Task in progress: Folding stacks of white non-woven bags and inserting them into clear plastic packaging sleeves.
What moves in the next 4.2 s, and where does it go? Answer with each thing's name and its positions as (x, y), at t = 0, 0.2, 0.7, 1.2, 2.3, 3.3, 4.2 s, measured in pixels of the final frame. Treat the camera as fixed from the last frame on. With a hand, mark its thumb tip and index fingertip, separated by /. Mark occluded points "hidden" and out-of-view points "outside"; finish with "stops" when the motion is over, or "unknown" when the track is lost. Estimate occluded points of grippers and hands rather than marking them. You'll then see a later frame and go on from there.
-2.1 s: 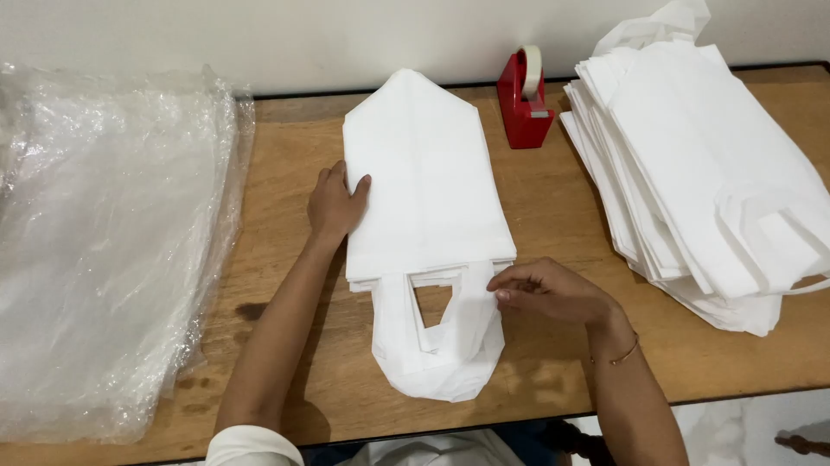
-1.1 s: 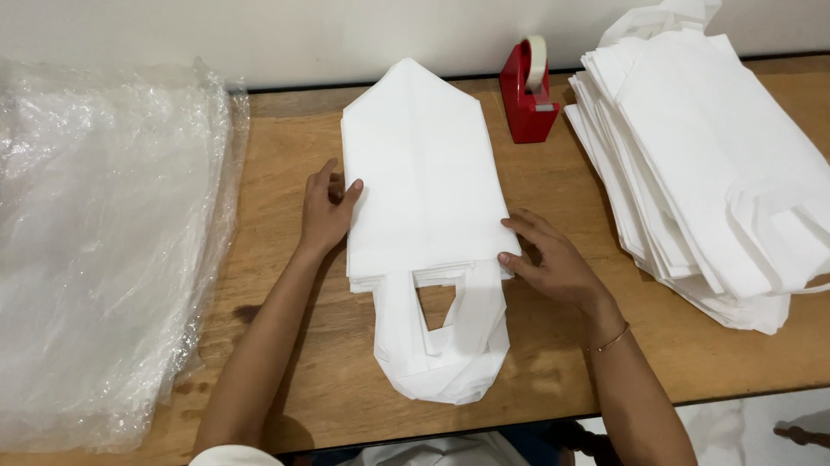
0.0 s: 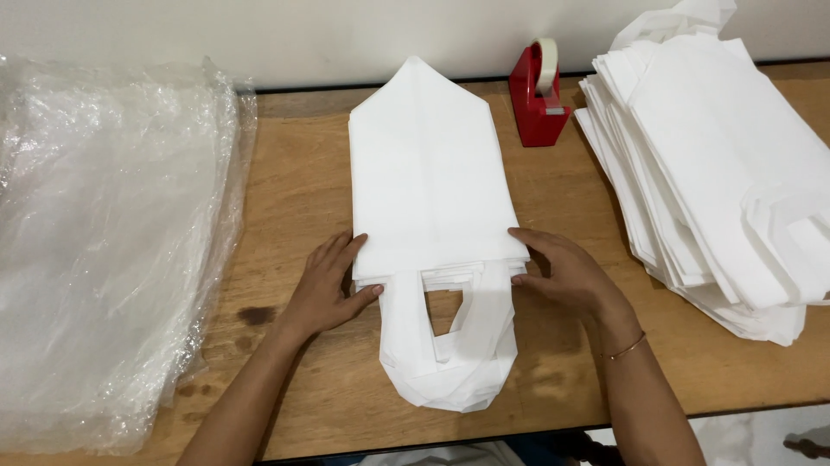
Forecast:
stack of white non-woven bags: (431, 207) (429, 208) (447, 281) stops
white non-woven bag: (733, 155) (733, 155) (733, 155) (747, 145) (502, 148) (430, 189) (428, 189)
left hand: (382, 289)/(365, 236) (384, 294)/(366, 236) (472, 275)/(471, 208) (692, 187)/(645, 150) (408, 76)/(402, 32) (369, 176)/(348, 155) (359, 172)/(340, 165)
right hand: (518, 280)/(510, 230) (520, 280)/(511, 230) (632, 239)/(664, 196) (671, 244)/(694, 215) (689, 172)/(601, 140) (520, 346)/(489, 313) (530, 261)/(529, 237)

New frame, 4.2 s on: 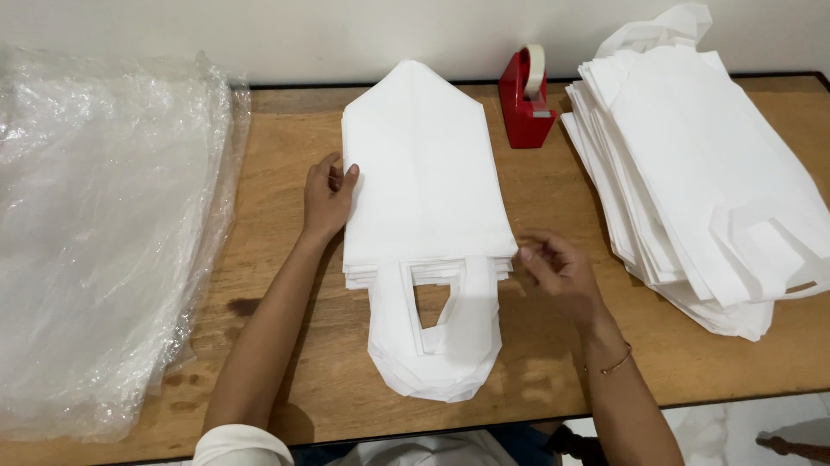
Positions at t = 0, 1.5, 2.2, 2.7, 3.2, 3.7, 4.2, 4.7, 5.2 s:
white non-woven bag: (421, 184) (461, 179) (461, 179) (461, 179) (461, 179) (461, 179) hidden hidden hidden
white non-woven bag: (720, 168) (720, 168) (736, 163) (716, 149) (712, 134) (463, 134) (414, 186) (423, 182) (422, 176)
left hand: (354, 165)/(335, 158) (492, 181)/(488, 127) (679, 184)/(642, 147) (665, 173)/(640, 125) (531, 72)/(503, 50) (374, 82)/(348, 47) (355, 170)/(334, 148) (367, 173)/(342, 155) (354, 177)/(340, 161)
right hand: (520, 253)/(519, 231) (596, 196)/(619, 166) (647, 258)/(672, 231) (666, 239)/(681, 217) (755, 172)/(725, 160) (619, 266)/(521, 206) (491, 329)/(473, 296) (503, 309)/(475, 292) (495, 310)/(473, 298)

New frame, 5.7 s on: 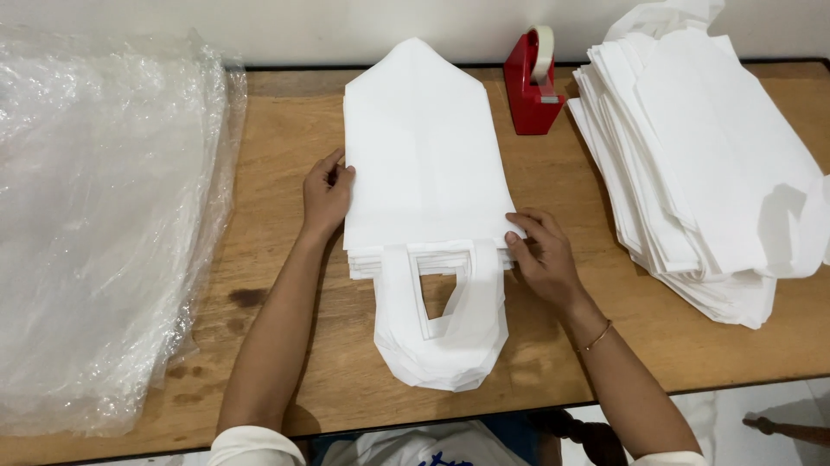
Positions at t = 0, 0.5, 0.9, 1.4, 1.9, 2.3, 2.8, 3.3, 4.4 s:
white non-woven bag: (425, 166) (425, 163) (426, 163) (456, 164) (456, 164) (456, 164) (456, 164) (456, 164) hidden
white non-woven bag: (726, 153) (726, 153) (726, 153) (726, 153) (726, 153) (726, 153) (730, 154) (751, 126) (452, 146)
left hand: (350, 168)/(343, 151) (352, 169)/(342, 149) (350, 166)/(340, 151) (472, 169)/(471, 131) (681, 168)/(678, 131) (701, 164)/(680, 121) (694, 165)/(679, 133) (734, 134)/(727, 78) (395, 109)/(371, 83)
right hand: (509, 235)/(507, 217) (507, 230)/(507, 212) (510, 232)/(510, 213) (570, 214)/(586, 192) (690, 223)/(726, 198) (704, 210)/(747, 191) (674, 227)/(719, 205) (726, 216)/(709, 192) (541, 263)/(550, 201)

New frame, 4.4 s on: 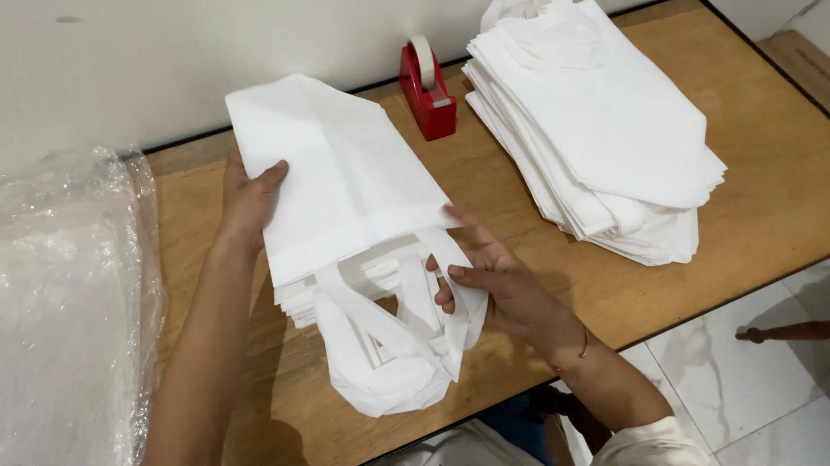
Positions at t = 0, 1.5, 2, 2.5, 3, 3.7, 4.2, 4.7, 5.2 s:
stack of white non-woven bags: (370, 274) (370, 274) (370, 287) (391, 288) stops
white non-woven bag: (344, 181) (346, 203) (340, 201) (348, 192) stops
white non-woven bag: (603, 110) (603, 110) (603, 110) (603, 110) (603, 110) (607, 108) (620, 109) (656, 75) (481, 93)
left hand: (286, 158)/(260, 139) (270, 201)/(258, 192) (266, 203)/(253, 190) (470, 204)/(467, 146) (582, 208)/(598, 161) (577, 189)/(588, 179) (573, 147)/(596, 136) outside/(547, 30) (364, 35)/(375, 29)
right hand: (452, 271)/(451, 206) (437, 210)/(430, 199) (407, 175)/(409, 161) (560, 182)/(573, 145) (632, 212)/(652, 184) (620, 217)/(639, 198) (720, 180)/(726, 175) (775, 145)/(797, 101) (576, 233)/(552, 205)

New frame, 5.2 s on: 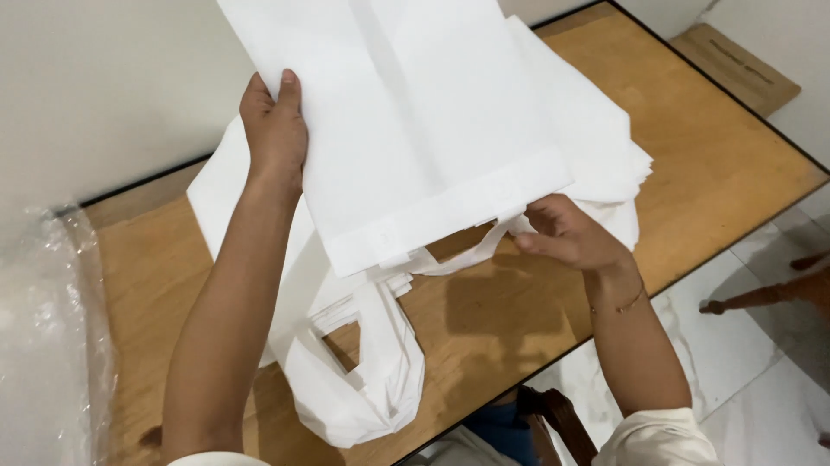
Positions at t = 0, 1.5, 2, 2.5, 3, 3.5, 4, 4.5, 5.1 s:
stack of white non-woven bags: (305, 265) (305, 265) (305, 265) (273, 317) (319, 313) (334, 316) (333, 311) (333, 316) (343, 320)
white non-woven bag: (409, 116) (294, 232) (298, 230) (297, 232) (299, 229) (295, 230) (294, 227) (292, 229) (310, 231)
left hand: (287, 72)/(299, 65) (212, 229)/(200, 218) (184, 231)/(187, 220) (195, 229)/(192, 218) (182, 229)/(194, 217) (179, 257)/(195, 241) (202, 262)/(208, 248) (210, 232)/(177, 221) (245, 156)/(222, 149)
right hand: (514, 240)/(490, 215) (412, 310)/(395, 293) (393, 174)/(384, 165) (362, 161)/(344, 150) (368, 164)/(354, 152) (393, 181)/(375, 175) (383, 201)/(367, 185) (364, 171)/(362, 160) (273, 147)/(287, 124)

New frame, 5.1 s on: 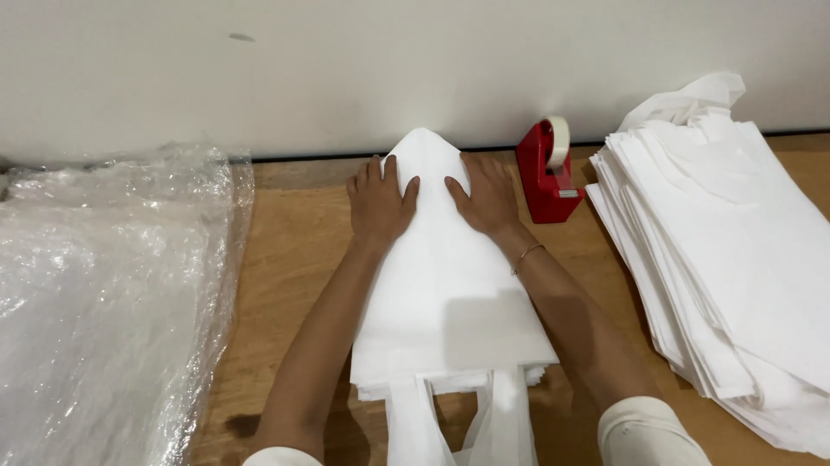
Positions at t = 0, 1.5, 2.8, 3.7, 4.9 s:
left hand: (416, 177)/(393, 161) (402, 194)/(398, 172) (408, 191)/(402, 192) (408, 196)/(394, 159) (408, 192)/(399, 181)
right hand: (446, 178)/(462, 158) (442, 182)/(458, 166) (454, 174)/(464, 178) (451, 184)/(467, 183) (460, 182)/(462, 175)

